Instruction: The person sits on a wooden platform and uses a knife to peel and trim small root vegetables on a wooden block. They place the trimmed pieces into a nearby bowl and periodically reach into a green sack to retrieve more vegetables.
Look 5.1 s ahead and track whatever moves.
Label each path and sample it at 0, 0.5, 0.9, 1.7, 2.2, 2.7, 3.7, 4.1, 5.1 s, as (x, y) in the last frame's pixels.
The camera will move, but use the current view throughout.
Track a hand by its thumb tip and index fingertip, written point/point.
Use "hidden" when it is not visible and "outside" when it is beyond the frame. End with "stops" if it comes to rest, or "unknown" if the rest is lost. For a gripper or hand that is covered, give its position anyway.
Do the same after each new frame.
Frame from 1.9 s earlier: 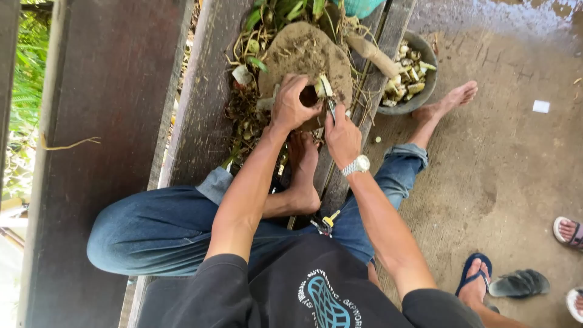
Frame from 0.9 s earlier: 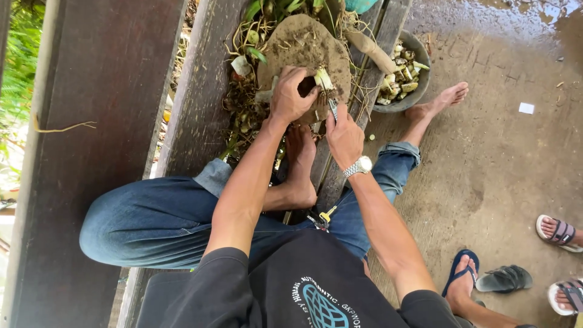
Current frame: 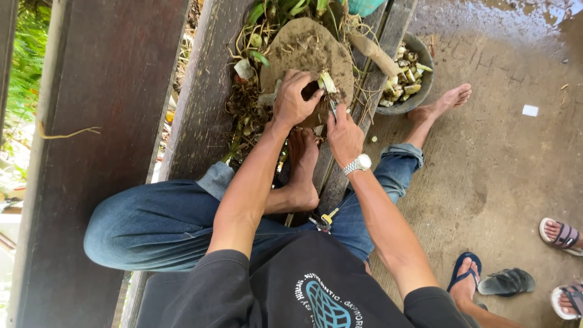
metal utility knife: (332, 107) (361, 142) (364, 146) (360, 111) (342, 91) (338, 94) (341, 94) (352, 85) (371, 48)
pale peeled root vegetable: (327, 83) (327, 92) (378, 97) hidden hidden hidden hidden hidden hidden
greenish root bulb: hidden hidden hidden hidden hidden hidden hidden outside (274, 76)
left hand: (323, 90)/(313, 87) (322, 102)/(326, 83) (376, 109)/(378, 91) outside outside outside outside outside (285, 88)/(269, 63)
right hand: (329, 114)/(337, 114) (355, 141)/(358, 144) (362, 144)/(358, 147) (345, 109)/(353, 120) (331, 92)/(342, 101) (329, 93)/(341, 99) (331, 92)/(346, 92) (339, 93)/(347, 97) (353, 58)/(359, 75)

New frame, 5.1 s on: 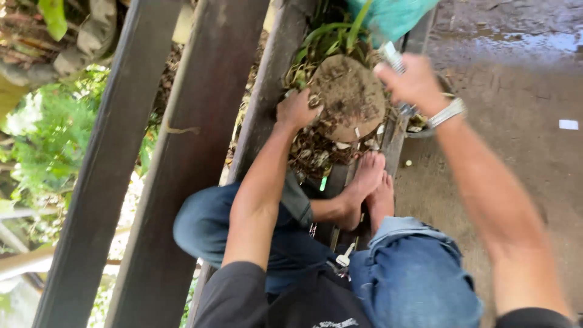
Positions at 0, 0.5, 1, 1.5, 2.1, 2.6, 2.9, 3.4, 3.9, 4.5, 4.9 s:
metal utility knife: (393, 58) (368, 87) (389, 105) (379, 121) (378, 120) (378, 123) (382, 129) (378, 126) (379, 128) (388, 120) (378, 124)
greenish root bulb: (313, 99) (345, 101) (364, 107) (359, 111) (360, 107) (362, 106) (361, 109) (363, 112) (364, 111) (368, 108) (360, 109)
left hand: (323, 106)/(309, 91) (342, 81)/(331, 87) (359, 115)/(358, 104) (357, 119)/(357, 106) (363, 116)/(356, 109) (363, 114)/(357, 108) (361, 117)/(357, 111) (360, 115)/(363, 117) (361, 115)/(360, 114) (371, 117)/(366, 105) (356, 117)/(356, 106)
right hand: (379, 68)/(386, 81) (350, 96)/(361, 102) (385, 104)/(385, 112) (372, 122)/(380, 125) (370, 123)/(379, 129) (372, 129)/(378, 136) (377, 134)/(384, 142) (372, 129)/(380, 136) (374, 131)/(381, 138) (382, 120)/(385, 130) (370, 125)/(377, 132)

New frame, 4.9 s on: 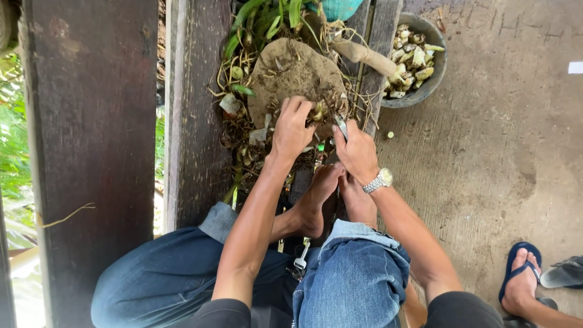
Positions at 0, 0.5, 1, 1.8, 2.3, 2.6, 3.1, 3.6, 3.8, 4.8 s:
metal utility knife: (342, 126) (332, 123) (330, 120) (341, 131) (339, 135) (312, 120) (306, 115) (309, 114) (309, 116) (309, 121)
greenish root bulb: (318, 111) (305, 112) (310, 114) (290, 122) (278, 115) (262, 120) (266, 114) (264, 116) (267, 116) (256, 109)
left hand: (314, 121)/(311, 109) (310, 123)/(303, 117) (313, 123)/(306, 123) (304, 122)/(293, 113) (298, 112)/(283, 102) (302, 113)/(281, 108) (298, 106)/(282, 108) (292, 111)/(282, 100) (293, 110)/(284, 101) (276, 99)/(271, 95)
right hand: (332, 130)/(342, 135) (322, 127)/(336, 132) (322, 127)/(335, 129) (335, 140)/(347, 143) (332, 140)/(346, 148) (308, 124)/(314, 121) (303, 119)/(313, 124) (306, 120)/(315, 122) (305, 121)/(314, 122) (305, 127)/(317, 119)

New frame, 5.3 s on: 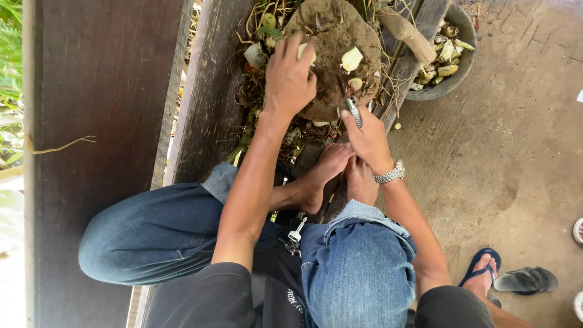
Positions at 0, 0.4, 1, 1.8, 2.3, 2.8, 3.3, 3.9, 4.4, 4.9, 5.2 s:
metal utility knife: (352, 108) (362, 114) (374, 119) (354, 103) (352, 104) (353, 103) (355, 106) (358, 117) (356, 114) (355, 112) (362, 128)
greenish root bulb: (306, 54) (306, 39) stops
cut half of root bulb: (352, 59) (352, 72) (340, 84) (329, 87) (330, 88) (331, 89) (336, 98) (333, 105) (330, 101) (328, 103) (324, 104)
left hand: (309, 70)/(313, 42) (330, 76)/(352, 55) (322, 86)/(326, 77) (318, 80)/(326, 76) (320, 83)/(326, 79) (325, 88)/(326, 80) (326, 88)/(331, 78) (330, 91)/(333, 83) (328, 89)/(333, 81) stops
right hand: (344, 111)/(351, 126) (357, 116)/(373, 132) (366, 121)/(369, 124) (348, 108)/(360, 106) (347, 109)/(361, 110) (348, 108)/(361, 104) (350, 112)/(364, 104) (354, 124)/(365, 123) (351, 118)/(364, 122) (351, 119)/(363, 118) (362, 131)/(371, 139)

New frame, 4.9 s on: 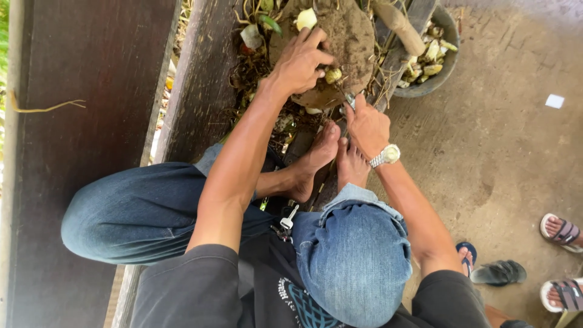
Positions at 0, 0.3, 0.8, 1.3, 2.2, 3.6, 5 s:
metal utility knife: (350, 99) (357, 115) (344, 100) (352, 110) (355, 94) (354, 91) (369, 99)
left hand: (324, 75)/(329, 64) (325, 75)/(330, 64) (323, 73)/(329, 66) (315, 66)/(330, 67) (338, 80)/(334, 72) (339, 79)/(330, 77) (343, 94)/(344, 62)
right hand: (346, 106)/(358, 105) (356, 118)/(365, 126) (343, 104)/(353, 109) (349, 116)/(362, 124) (352, 98)/(356, 102) (352, 93)/(352, 104) (367, 106)/(366, 122)

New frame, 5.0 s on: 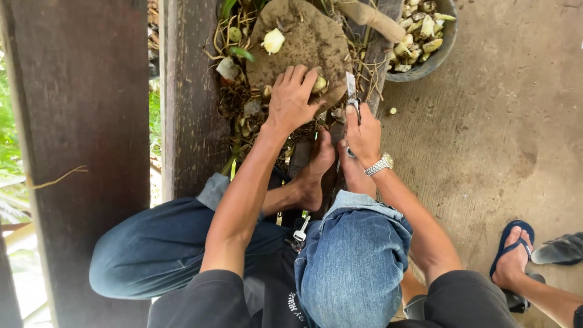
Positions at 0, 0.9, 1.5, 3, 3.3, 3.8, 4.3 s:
metal utility knife: (353, 100) (358, 100) (353, 98) (343, 97) (343, 97) (365, 75) (332, 84)
greenish root bulb: (273, 41) (280, 46) (315, 78) (313, 84) (313, 85) (311, 86) hidden
left hand: (325, 101)/(316, 72) (284, 51)/(273, 34) (324, 85)/(312, 75) (308, 93)/(312, 77) (310, 95)/(313, 76) (309, 97)/(313, 69) (330, 41)/(326, 54)
right hand: (350, 108)/(355, 122) (354, 105)/(350, 118) (352, 102)/(351, 114) (339, 101)/(354, 105) (338, 102)/(355, 104) (343, 74)/(349, 73) (317, 90)/(324, 92)

